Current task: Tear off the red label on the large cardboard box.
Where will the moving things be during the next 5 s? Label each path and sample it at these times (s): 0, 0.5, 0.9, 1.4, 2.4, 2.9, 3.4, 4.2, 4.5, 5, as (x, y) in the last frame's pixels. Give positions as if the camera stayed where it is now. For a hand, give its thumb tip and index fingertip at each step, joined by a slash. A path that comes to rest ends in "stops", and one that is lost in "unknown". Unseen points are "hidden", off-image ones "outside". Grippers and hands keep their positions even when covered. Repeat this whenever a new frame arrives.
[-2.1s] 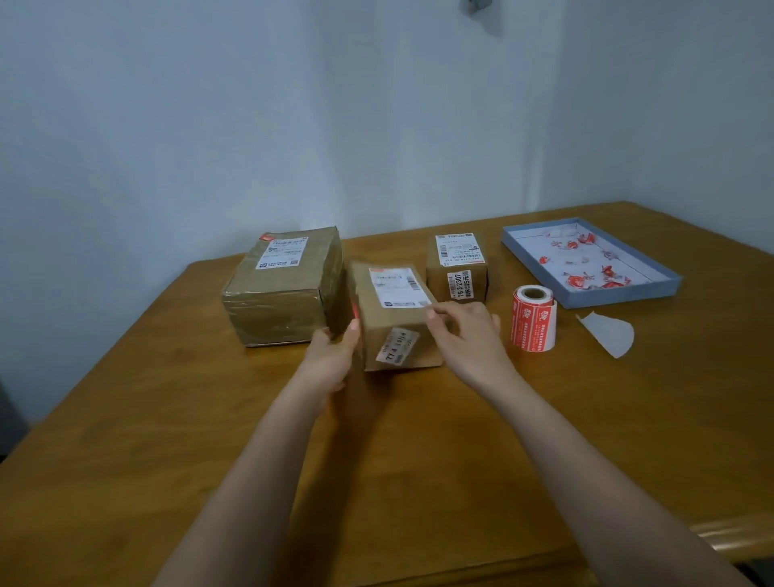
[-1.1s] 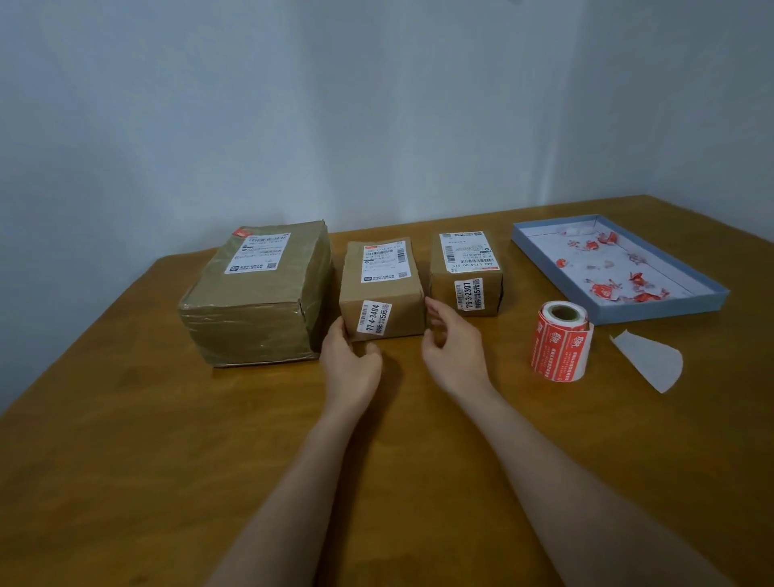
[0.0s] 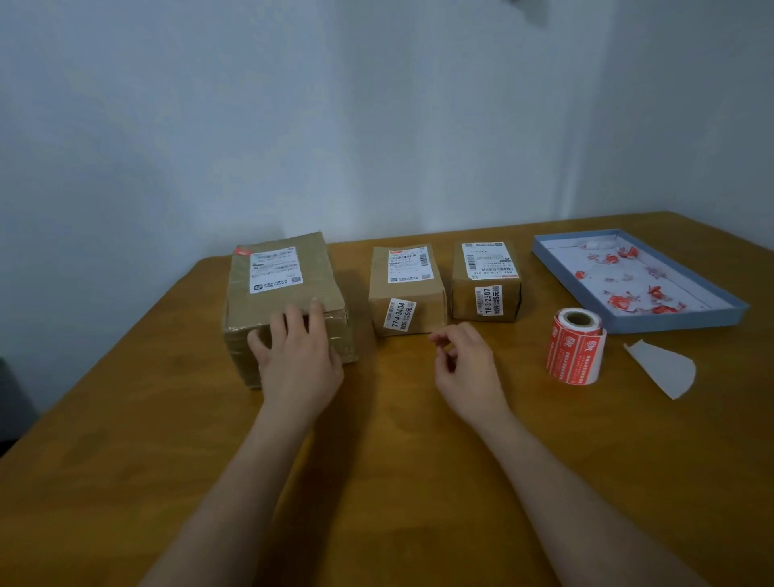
large taped cardboard box: (288, 305) (283, 376) (312, 396) (357, 390) (418, 361) (411, 393) (407, 384) stops
red sticker label: hidden hidden hidden hidden (482, 285) (484, 306) (481, 309) stops
red sticker label: (242, 251) (166, 374) (196, 412) (245, 411) (335, 450) (319, 466) stops
left hand: (329, 346)/(312, 303) (347, 298)/(337, 307) (319, 300)/(296, 297) (256, 297)/(244, 340) (286, 311)/(294, 317) (394, 270)/(402, 248) (446, 294)/(426, 272) (443, 294)/(426, 279) stops
right hand: (436, 350)/(426, 337) (465, 352)/(447, 361) (473, 354)/(455, 368) (481, 329)/(468, 342) (572, 312)/(551, 299) (518, 287)/(502, 284) (478, 302)/(475, 299) (476, 298)/(488, 299) (471, 295)/(488, 294) (471, 301)/(476, 290)

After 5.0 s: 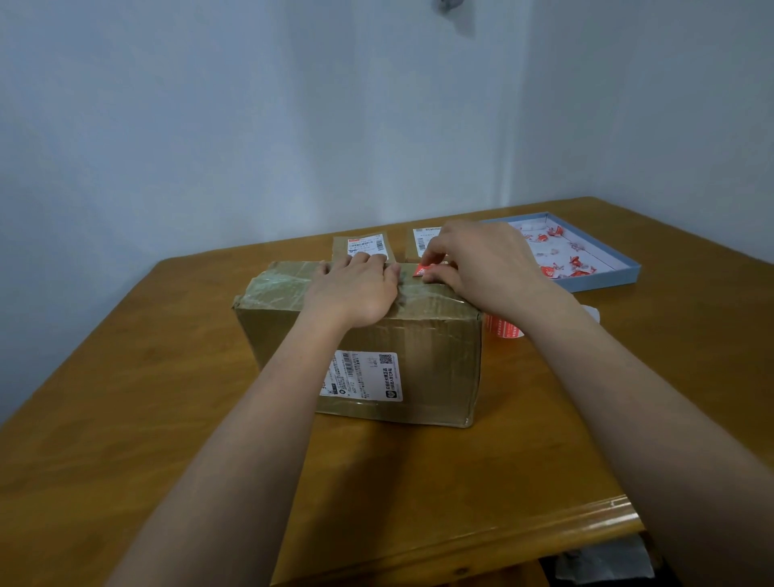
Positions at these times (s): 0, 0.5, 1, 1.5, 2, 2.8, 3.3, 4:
red sticker label: (420, 271) (420, 270) (421, 268) (421, 258) (424, 243) (438, 203) (386, 239) (360, 231)
left hand: (392, 262)/(381, 256) (391, 262)/(381, 257) (390, 263)/(380, 256) (388, 262)/(378, 255) (384, 265)/(377, 256) (389, 256)/(379, 241) (368, 200)/(367, 221) (333, 223)/(333, 227)
right hand: (413, 264)/(418, 257) (409, 260)/(430, 260) (411, 252)/(426, 253) (417, 240)/(433, 243) (429, 224)/(430, 235) (453, 187)/(447, 194) (420, 236)/(409, 239) (387, 236)/(397, 234)

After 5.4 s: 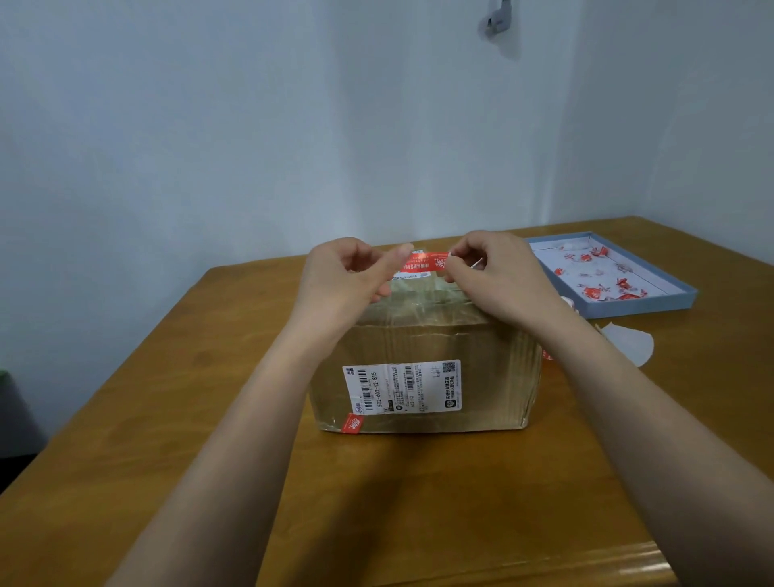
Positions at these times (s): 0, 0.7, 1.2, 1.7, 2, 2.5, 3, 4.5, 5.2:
red sticker label: (423, 263) (416, 269) (416, 285) (417, 291) (415, 292) (416, 298) (415, 301) (415, 302) (413, 293)
left hand: (410, 242)/(392, 263) (389, 261)/(385, 272) (392, 278)/(375, 291) (406, 283)/(379, 286) (402, 281)/(377, 283) (404, 290)/(380, 295) (399, 295)/(375, 294) (364, 308)/(398, 293) (377, 294)/(397, 274)
right hand: (445, 257)/(444, 265) (447, 254)/(446, 273) (441, 272)/(448, 259) (442, 279)/(452, 268) (440, 281)/(451, 269) (440, 285)/(448, 275) (439, 292)/(449, 273) (458, 281)/(447, 271) (445, 309)/(435, 280)

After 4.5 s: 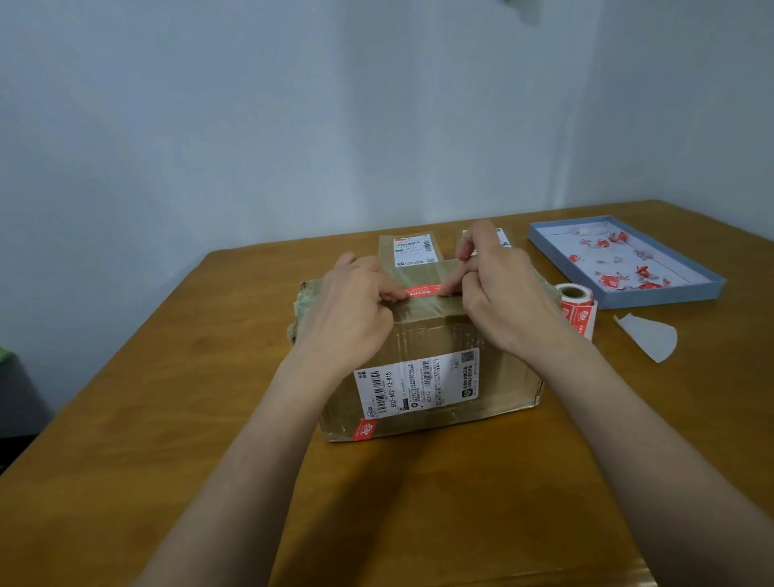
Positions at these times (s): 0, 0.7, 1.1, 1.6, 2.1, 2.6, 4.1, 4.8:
left hand: (366, 297)/(404, 281) (380, 282)/(402, 260) (390, 289)/(403, 281) (388, 288)/(397, 289) (381, 298)/(381, 311) (368, 301)/(382, 295) (373, 298)/(383, 283) (281, 320)/(298, 308)
right hand: (469, 268)/(458, 257) (455, 299)/(445, 267) (450, 295)/(445, 278) (456, 278)/(456, 266) (466, 285)/(463, 278) (455, 278)/(459, 265) (450, 278)/(452, 257) (536, 321)/(564, 294)

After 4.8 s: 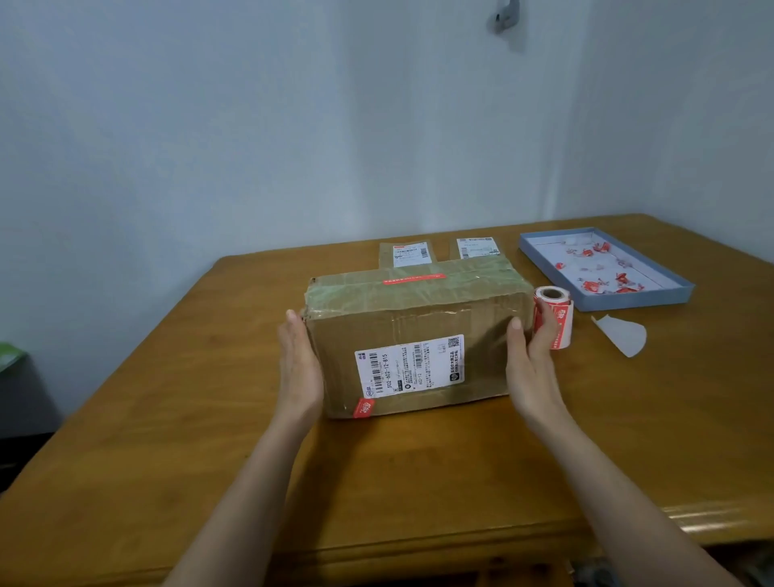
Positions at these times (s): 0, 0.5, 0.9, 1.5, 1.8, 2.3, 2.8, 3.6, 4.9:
large taped cardboard box: (418, 338) (436, 328) (441, 362) (462, 366) stops
red sticker label: (364, 407) (369, 370) (367, 371) (394, 387) (393, 387) (394, 388) (393, 388) (393, 385) (388, 392)
left hand: (294, 310)/(307, 304) (288, 279)/(330, 334) (328, 316)/(333, 318) (394, 350)/(402, 351) (398, 349)/(405, 356) (407, 352)/(405, 364) (409, 358)/(402, 368) (396, 361)/(394, 345) (379, 353)/(397, 340)
right hand: (514, 314)/(540, 292) (552, 273)/(575, 266) (463, 311)/(478, 308) (430, 335)/(412, 330) (430, 331)/(410, 330) (429, 331)/(409, 332) (429, 331)/(408, 332) (402, 359)/(409, 337) (398, 370)/(417, 354)

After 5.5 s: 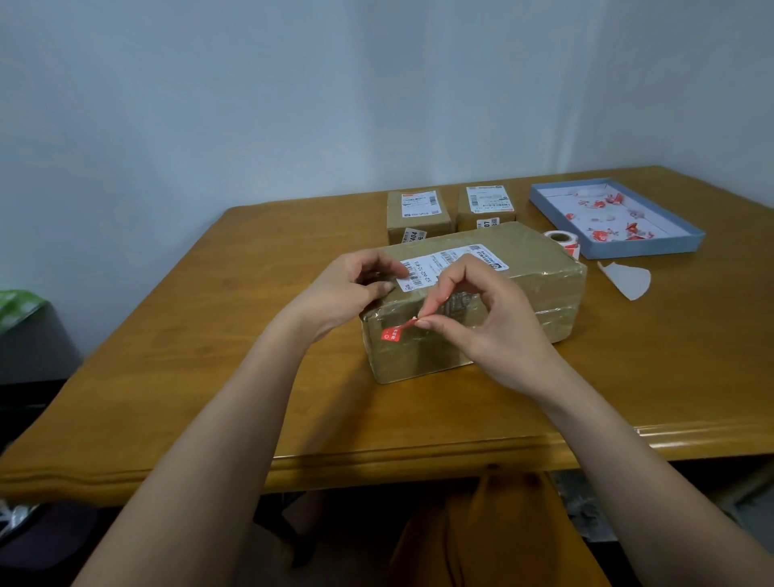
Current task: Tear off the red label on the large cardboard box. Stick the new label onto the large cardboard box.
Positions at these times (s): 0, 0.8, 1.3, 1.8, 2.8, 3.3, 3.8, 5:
large taped cardboard box: (469, 300) (468, 304) (445, 262) (433, 281) stops
red sticker label: (398, 329) (547, 218) (519, 144) (456, 176) (433, 189) (431, 200) (424, 226) (424, 232)
left hand: (388, 286)/(407, 275) (412, 341)/(383, 261) (356, 217)/(347, 225) (357, 194)/(326, 192) (414, 193)/(409, 199) (404, 192)/(398, 213) (403, 220)/(393, 226) (405, 227)/(397, 231)
right hand: (416, 318)/(432, 303) (557, 268)/(598, 223) (531, 193)/(574, 134) (496, 164)/(508, 135) (461, 171)/(469, 164) (458, 183)/(464, 171) (446, 214)/(452, 196) (449, 221)/(452, 206)

